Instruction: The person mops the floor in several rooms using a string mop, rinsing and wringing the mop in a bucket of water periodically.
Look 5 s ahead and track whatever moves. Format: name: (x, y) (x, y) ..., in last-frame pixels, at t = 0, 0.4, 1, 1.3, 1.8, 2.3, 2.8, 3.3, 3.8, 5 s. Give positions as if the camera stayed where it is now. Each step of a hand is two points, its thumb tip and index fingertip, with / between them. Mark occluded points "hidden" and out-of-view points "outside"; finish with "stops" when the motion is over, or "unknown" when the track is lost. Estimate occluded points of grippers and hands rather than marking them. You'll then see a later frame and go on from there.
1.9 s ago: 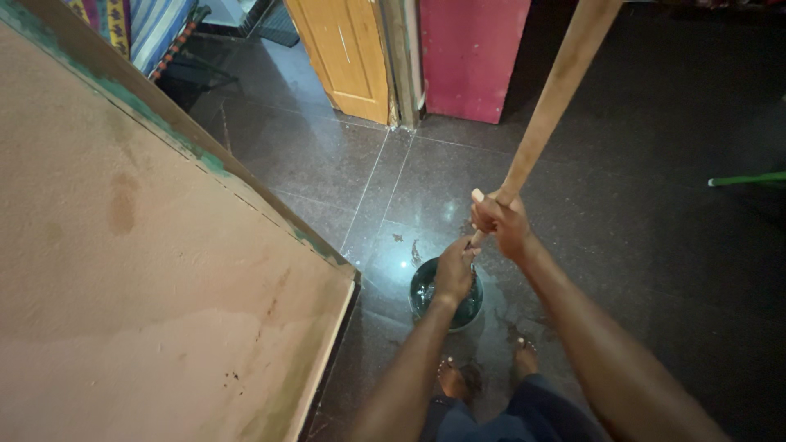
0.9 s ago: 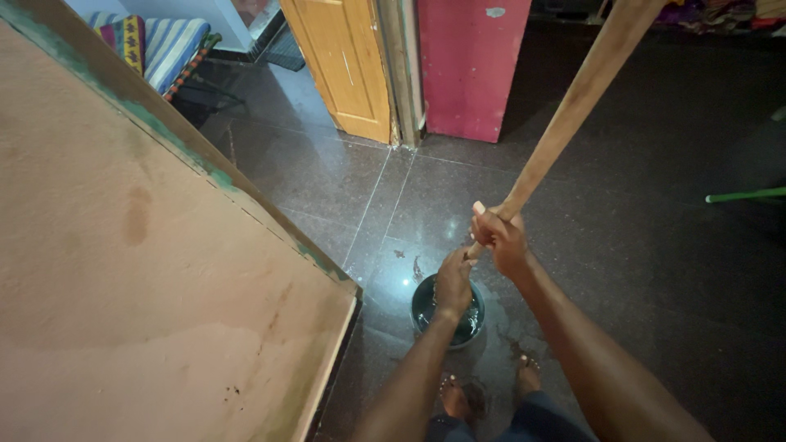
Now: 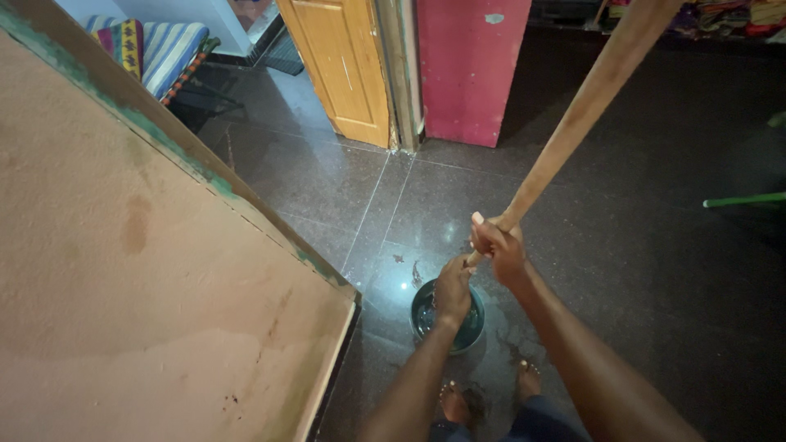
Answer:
wooden-handled string mop: (513, 214) (519, 220) (514, 225) (519, 222) (519, 226) (491, 262) (490, 273) (491, 275) (525, 275) (533, 272)
left hand: (471, 266)/(471, 258) (472, 267)/(473, 261) (473, 274)/(473, 267) (477, 280)/(478, 270) (480, 277)/(481, 272) (487, 278)/(483, 265) (477, 287)/(478, 272) (476, 288)/(475, 273) (486, 296)/(483, 282) (509, 312)/(486, 278)
right hand: (480, 218)/(492, 249) (484, 222)/(495, 250) (482, 224)/(495, 254) (493, 218)/(502, 240) (491, 223)/(500, 249) (508, 219)/(519, 249) (514, 235)/(520, 264) (526, 235)/(529, 263) (613, 235)/(589, 266) (624, 245)/(593, 268)

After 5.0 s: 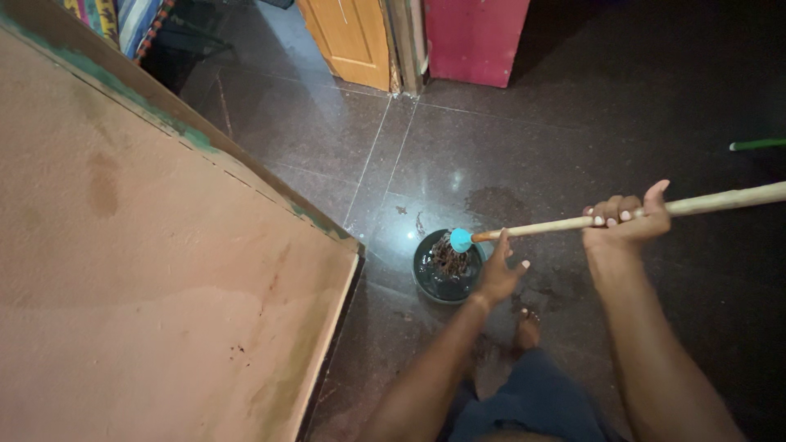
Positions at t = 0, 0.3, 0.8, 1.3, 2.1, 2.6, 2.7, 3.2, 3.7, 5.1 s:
wooden-handled string mop: (559, 226) (558, 226) (560, 229) (564, 246) (566, 246) (504, 221) (484, 216) (373, 285) outside outside
left hand: (528, 264)/(501, 228) (526, 264)/(499, 229) (529, 254)/(507, 226) (519, 256)/(515, 239) (512, 249)/(522, 238) (481, 251)/(469, 232) (466, 255)/(452, 235) (362, 360)/(320, 348) outside outside
right hand: (676, 189)/(635, 220) (673, 190)/(631, 221) (677, 194)/(637, 226) (680, 214)/(639, 246) (720, 234)/(668, 258) (579, 169)/(568, 206) (542, 153)/(537, 189) (359, 244)/(382, 255) outside outside

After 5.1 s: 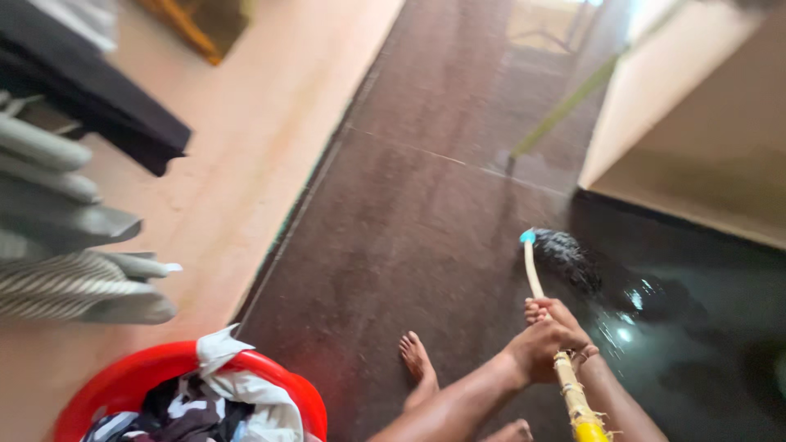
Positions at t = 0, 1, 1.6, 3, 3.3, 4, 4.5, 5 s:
wooden-handled string mop: (537, 289) (298, 354) (340, 356) (414, 365) (294, 372) (304, 381) (356, 374) (331, 337)
left hand: (589, 361)/(572, 364) (331, 316)/(344, 336) (397, 417)/(377, 422) outside/(441, 439) (351, 392)/(349, 400) (359, 360)/(362, 380) (420, 385)/(415, 380) (290, 365)/(284, 354)
right hand: (526, 298)/(533, 304) (320, 361)/(318, 357) (362, 380)/(355, 368) (437, 379)/(426, 373) (333, 369)/(320, 366) (322, 372)/(326, 360) (365, 348)/(356, 339) (345, 343)/(338, 334)

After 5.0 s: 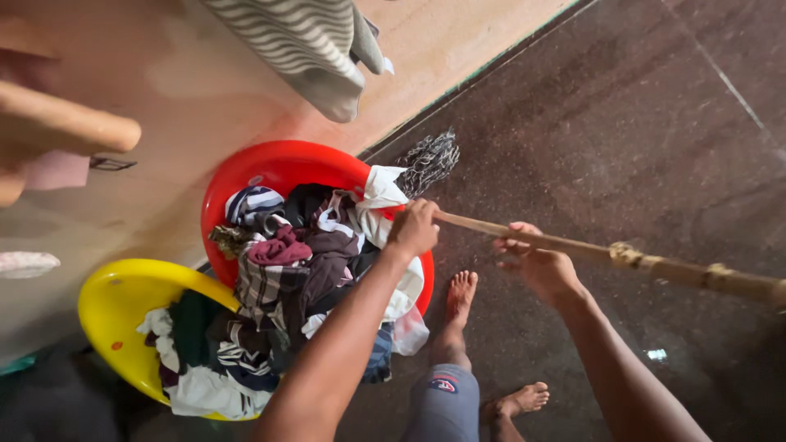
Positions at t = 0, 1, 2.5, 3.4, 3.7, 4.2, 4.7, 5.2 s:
wooden-handled string mop: (504, 232) (503, 217) (468, 212) (706, 302) (774, 299) outside outside outside
red laundry basin with clothes: (319, 252) (332, 255) (296, 284) hidden hidden hidden hidden hidden
left hand: (442, 228)/(441, 214) (410, 218)/(392, 208) (505, 241)/(505, 243) (639, 367)/(673, 345) (678, 367)/(686, 346) (759, 356)/(758, 346) outside outside
right hand: (523, 249)/(516, 234) (560, 204)/(546, 222) (533, 278)/(553, 274) (658, 352)/(639, 349) (726, 304)/(705, 304) outside/(780, 285) outside outside

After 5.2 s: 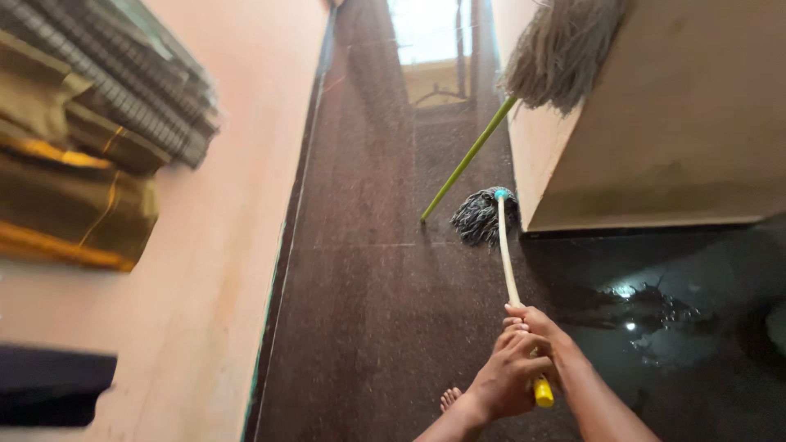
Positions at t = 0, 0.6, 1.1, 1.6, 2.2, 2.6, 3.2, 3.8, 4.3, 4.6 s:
wooden-handled string mop: (510, 280) (510, 352) (523, 365) (637, 398) outside outside (676, 360) (608, 278) (644, 310) (607, 274)
left hand: (548, 393)/(553, 373) outside outside outside outside outside outside (780, 320)/(741, 337) outside/(773, 341) (760, 317)/(740, 326)
right hand: (506, 307)/(520, 320) (534, 383)/(520, 367) (497, 388)/(504, 379) (598, 411)/(604, 413) (743, 431)/(743, 433) outside (627, 334)/(632, 336) (560, 270)/(557, 278) (589, 303)/(582, 314) (567, 282)/(562, 289)

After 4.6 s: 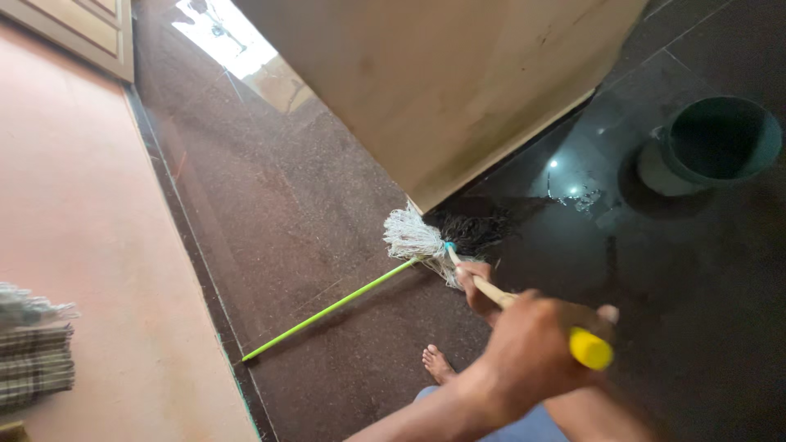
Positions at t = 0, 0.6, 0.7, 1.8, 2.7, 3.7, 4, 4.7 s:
wooden-handled string mop: (488, 290) (490, 300) (491, 299) (548, 149) (513, 223) outside outside (629, 317)
left hand: (614, 345)/(603, 352) (622, 378)/(601, 388) (615, 375)/(595, 386) (587, 199)/(567, 208) (598, 289)/(568, 294) outside outside outside/(775, 432)
right hand: (471, 288)/(471, 295) (460, 287)/(474, 290) (460, 285)/(473, 288) (516, 184)/(523, 174) (491, 244)/(497, 240) outside outside (573, 316)/(579, 314)

